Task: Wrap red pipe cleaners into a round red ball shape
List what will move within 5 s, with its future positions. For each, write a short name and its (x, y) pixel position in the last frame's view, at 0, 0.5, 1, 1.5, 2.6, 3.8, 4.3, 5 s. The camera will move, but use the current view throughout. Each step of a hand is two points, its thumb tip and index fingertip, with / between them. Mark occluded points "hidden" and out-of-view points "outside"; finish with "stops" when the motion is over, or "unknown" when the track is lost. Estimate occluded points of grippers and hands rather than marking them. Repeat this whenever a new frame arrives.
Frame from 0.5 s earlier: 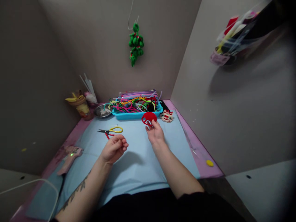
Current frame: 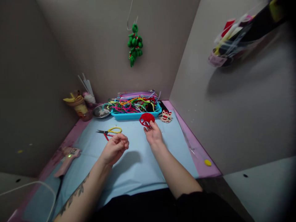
red pipe cleaner ball frame: (147, 120) (138, 123) (136, 125) (132, 128) (130, 136) (130, 134) (131, 134) (126, 129)
left hand: (124, 142)/(123, 139) (123, 125)/(122, 120) (120, 126)/(121, 127) (123, 129)/(121, 127) (130, 148)/(132, 127) (133, 141)/(133, 127) (133, 142)/(132, 126) (129, 136)/(126, 122)
right hand: (150, 121)/(151, 120) (141, 125)/(141, 122) (139, 126)/(139, 123) (137, 128)/(135, 126) (134, 135)/(133, 137) (131, 135)/(129, 133) (133, 131)/(133, 130) (150, 121)/(154, 120)

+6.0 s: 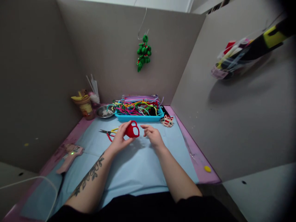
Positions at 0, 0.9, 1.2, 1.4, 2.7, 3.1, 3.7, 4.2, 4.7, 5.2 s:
red pipe cleaner ball frame: (132, 129) (134, 132) (131, 131) (131, 131) (138, 126) (137, 127) (136, 131) (137, 131) (142, 128) (143, 127)
left hand: (135, 138)/(132, 122) (135, 139)/(134, 125) (131, 134)/(131, 124) (133, 136)/(131, 125) (126, 127)/(126, 121) (133, 135)/(133, 125) (132, 134)/(134, 124) (131, 132)/(133, 125) (129, 131)/(130, 127) (131, 137)/(131, 130)
right hand: (144, 130)/(142, 132) (138, 134)/(138, 136) (134, 139)/(134, 139) (135, 138)/(134, 136) (145, 126)/(145, 127) (143, 128)/(142, 126) (142, 130)/(138, 126) (143, 129)/(140, 126) (148, 126)/(146, 123) (149, 126)/(147, 123)

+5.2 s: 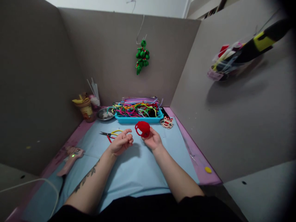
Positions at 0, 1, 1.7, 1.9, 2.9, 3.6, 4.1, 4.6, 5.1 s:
red pipe cleaner ball frame: (142, 129) (141, 130) (136, 131) (133, 136) (134, 138) (134, 138) (134, 139) (129, 133) (133, 133)
left hand: (130, 139)/(131, 132) (137, 137)/(132, 133) (133, 135)/(131, 131) (131, 135)/(130, 133) (135, 137)/(133, 133) (134, 138)/(133, 134) (135, 138)/(133, 134) (125, 133)/(124, 125) (125, 136)/(127, 125)
right hand: (148, 128)/(147, 125) (146, 128)/(145, 126) (142, 129)/(138, 130) (142, 132)/(143, 128) (139, 137)/(137, 139) (137, 140)/(134, 140) (138, 139)/(136, 140) (142, 131)/(142, 133) (140, 131)/(137, 129)

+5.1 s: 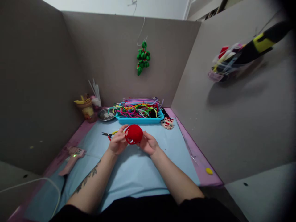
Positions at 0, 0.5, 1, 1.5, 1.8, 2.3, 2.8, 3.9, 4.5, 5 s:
right hand: (141, 132)/(137, 129) (145, 136)/(140, 127) (144, 132)/(144, 125) (146, 129)/(141, 128) (147, 129)/(140, 127) (144, 132)/(141, 128) (145, 132)/(142, 128) (147, 128)/(146, 132) (143, 131)/(141, 133) (135, 140)/(141, 127)

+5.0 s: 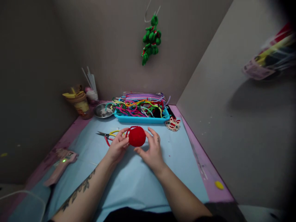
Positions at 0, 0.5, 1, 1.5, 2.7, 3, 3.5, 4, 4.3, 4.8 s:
red pipe cleaner ball frame: (136, 136) (135, 138) (133, 135) (132, 138) (115, 135) (117, 135) stops
red pipe cleaner: hidden hidden hidden hidden hidden hidden (147, 97) (148, 93) (152, 85) (155, 84)
left hand: (130, 138)/(129, 129) (128, 137)/(129, 129) (136, 143)/(131, 129) (137, 147)/(135, 130) (121, 137)/(122, 135) (123, 137)/(123, 135) (125, 139)/(125, 137) unknown
right hand: (135, 147)/(143, 132) (146, 136)/(144, 134) (141, 141)/(140, 143) (140, 141)/(139, 141) (143, 122)/(140, 125) (165, 103)/(165, 102) (147, 95)/(148, 97) (149, 87)/(150, 88) (157, 71)/(159, 72) (161, 66)/(162, 69)

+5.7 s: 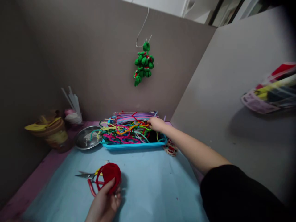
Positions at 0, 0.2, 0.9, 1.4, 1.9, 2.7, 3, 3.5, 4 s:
red pipe cleaner ball frame: (110, 177) (111, 177) (111, 178) (108, 180) (119, 179) (133, 183) (132, 184) (138, 173) (125, 174)
red pipe cleaner: (149, 124) (149, 120) (172, 90) (144, 154) (153, 187) (151, 194) (151, 193) (154, 190) (153, 188)
left hand: (117, 181)/(117, 178) (118, 182)/(119, 179) (118, 180)/(119, 178) (118, 179)/(119, 174) (119, 189)/(111, 174) (133, 197)/(122, 177) (136, 202)/(127, 175) (127, 185)/(126, 172) (123, 183)/(116, 167)
right hand: (150, 126)/(148, 126) (152, 119)/(150, 120) (182, 83)/(179, 85) (136, 162)/(135, 151) (140, 189)/(142, 182) (146, 184)/(146, 177) (145, 183)/(147, 179) (150, 179)/(153, 174) (147, 174)/(148, 173)

